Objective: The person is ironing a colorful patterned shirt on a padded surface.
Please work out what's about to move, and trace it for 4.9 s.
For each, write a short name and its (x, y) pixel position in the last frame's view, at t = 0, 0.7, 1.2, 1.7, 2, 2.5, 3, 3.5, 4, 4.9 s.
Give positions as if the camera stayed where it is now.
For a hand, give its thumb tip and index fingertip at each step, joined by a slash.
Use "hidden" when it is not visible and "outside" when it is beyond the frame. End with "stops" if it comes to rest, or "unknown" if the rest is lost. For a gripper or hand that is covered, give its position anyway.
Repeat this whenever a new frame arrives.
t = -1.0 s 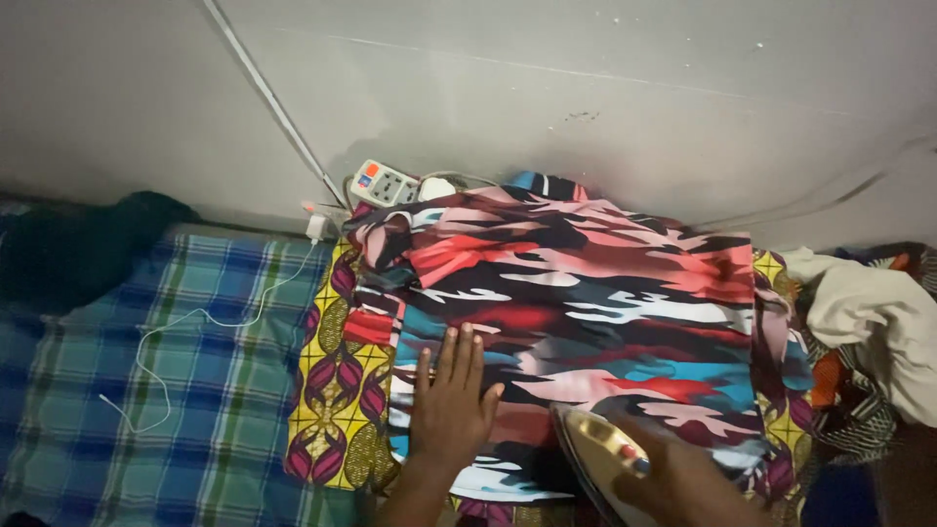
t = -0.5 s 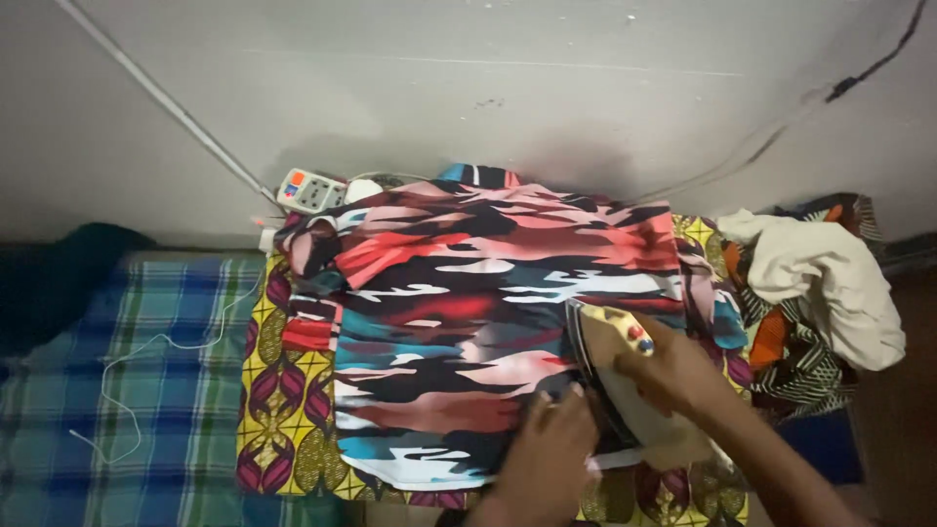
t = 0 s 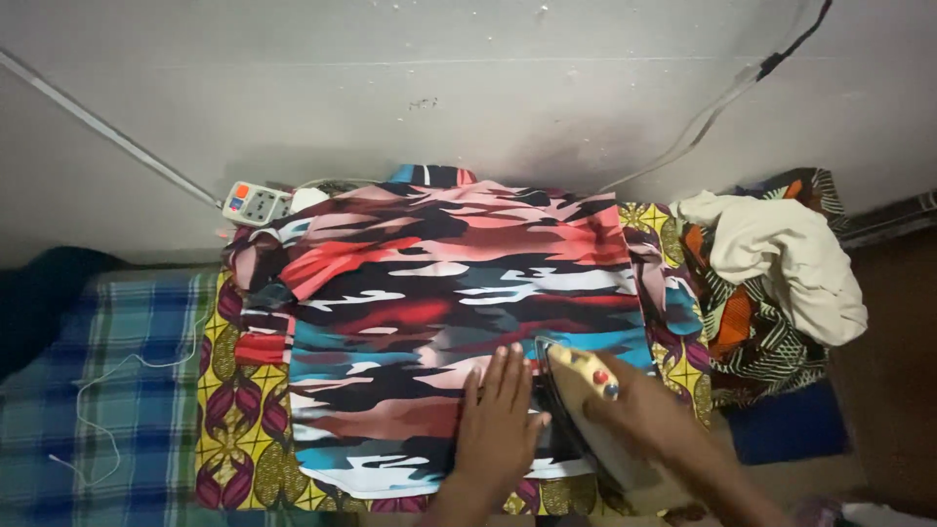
cream electric iron: (600, 417) (668, 410) (646, 423) (645, 453) (700, 476) (652, 407) (672, 401) (650, 378) (681, 419) (714, 416)
left hand: (550, 424)/(527, 366) (551, 427)/(521, 361) (535, 412)/(522, 360) (537, 414)/(534, 364) (535, 413)/(532, 362) (567, 487)/(571, 447) (573, 490)/(573, 458) (585, 480)/(588, 454) (551, 474)/(548, 442) (586, 431)/(573, 411)
right hand: (584, 407)/(589, 358) (655, 388)/(682, 359) (638, 439)/(622, 378) (645, 509)/(583, 454) (667, 494)/(643, 435) (620, 389)/(626, 348) (650, 401)/(636, 343) (630, 379)/(612, 328) (672, 455)/(619, 394) (697, 400)/(711, 359)

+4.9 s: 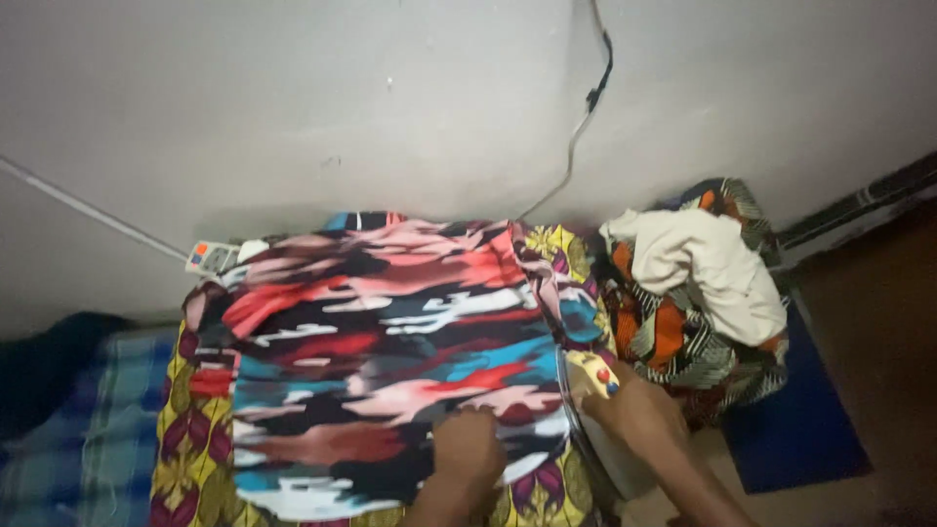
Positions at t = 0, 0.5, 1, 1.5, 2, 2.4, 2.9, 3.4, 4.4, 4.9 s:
cream electric iron: (608, 417) (651, 368) (588, 225) (546, 235) (580, 281) (559, 292) stops
colorful camouflage-patterned shirt: (392, 359) (388, 351) (389, 362) (373, 386) (373, 377) (387, 380) (367, 383) (370, 394) (338, 281) (393, 449)
left hand: (497, 441)/(487, 423) (526, 298)/(531, 269) (426, 403)/(430, 394) (390, 420)/(383, 421) (432, 324)/(420, 293) (375, 331)/(333, 299) (394, 417)/(389, 414) (325, 406)/(336, 403) outside (216, 343)/(232, 329)
right hand: (583, 401)/(606, 362) (651, 367)/(671, 345) (599, 248)/(615, 205) (563, 264)/(574, 219) (601, 320)/(617, 270) (556, 368)/(563, 315) (449, 389)/(445, 357) (392, 325)/(382, 301) (155, 130)/(218, 159) (480, 344)/(502, 357)

